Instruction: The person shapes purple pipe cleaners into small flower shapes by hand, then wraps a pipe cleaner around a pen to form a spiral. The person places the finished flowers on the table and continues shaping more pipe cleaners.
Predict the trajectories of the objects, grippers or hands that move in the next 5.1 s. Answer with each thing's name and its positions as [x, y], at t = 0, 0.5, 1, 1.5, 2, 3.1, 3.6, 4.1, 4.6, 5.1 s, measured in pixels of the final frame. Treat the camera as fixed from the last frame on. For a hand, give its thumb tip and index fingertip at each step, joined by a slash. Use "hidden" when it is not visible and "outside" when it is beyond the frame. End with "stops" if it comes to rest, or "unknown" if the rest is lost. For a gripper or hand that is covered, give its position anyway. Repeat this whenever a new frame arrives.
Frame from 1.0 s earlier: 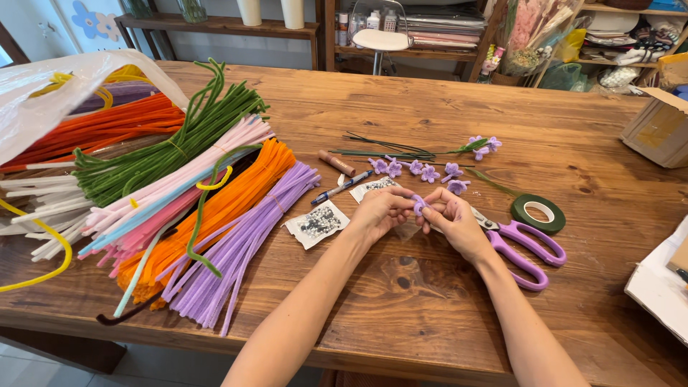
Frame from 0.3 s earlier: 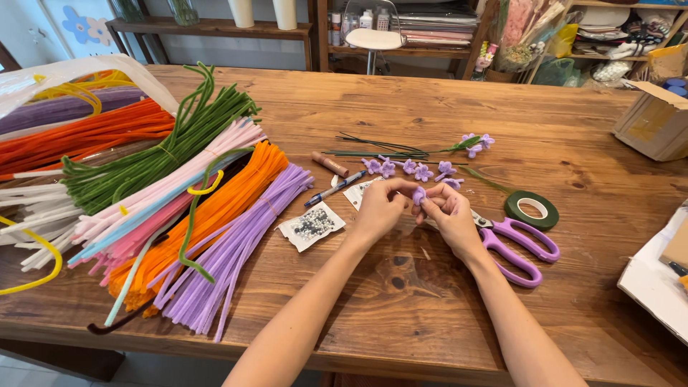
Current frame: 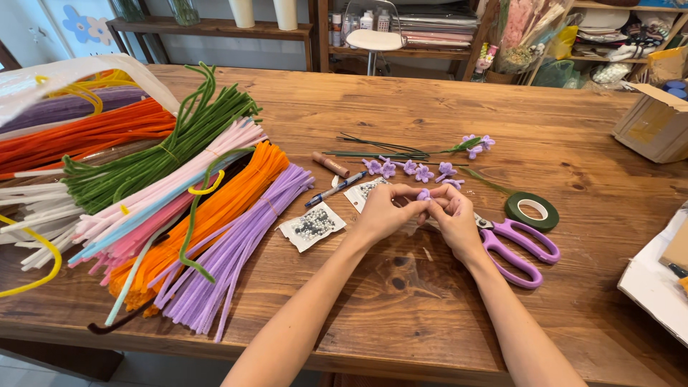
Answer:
small purple pipe cleaner flower: [424, 196] [414, 192] [415, 195] [410, 203] [411, 201] [400, 207] [396, 209] [412, 198] [418, 202] [409, 209]
left hand: [423, 208]/[429, 194] [410, 193]/[412, 188] [413, 196]/[417, 187] [405, 203]/[404, 199] [415, 202]/[414, 204] [400, 207]/[402, 204] [397, 210]/[398, 209] [413, 199]/[419, 192] [422, 210]/[426, 202] [411, 199]/[406, 215]
right hand: [425, 200]/[425, 195] [418, 199]/[420, 193] [415, 200]/[409, 204] [419, 207]/[415, 212] [418, 205]/[416, 209] [406, 215]/[408, 222] [401, 213]/[394, 215] [416, 205]/[412, 207] [425, 207]/[420, 211] [414, 208]/[407, 208]

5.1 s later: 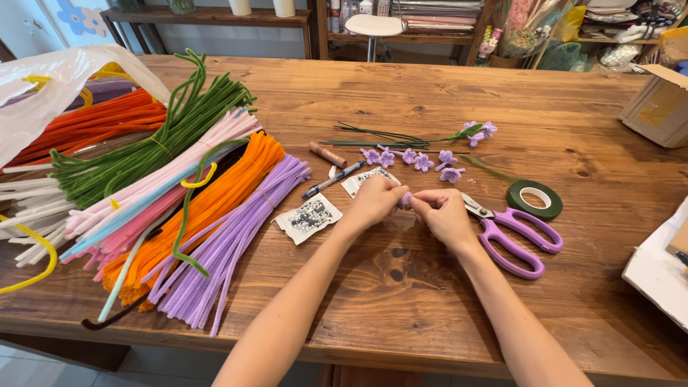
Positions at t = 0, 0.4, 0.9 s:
small purple pipe cleaner flower: [405, 199] [414, 186] [410, 196]
left hand: [408, 189]/[403, 206] [406, 194]/[430, 172] [403, 195]/[403, 197]

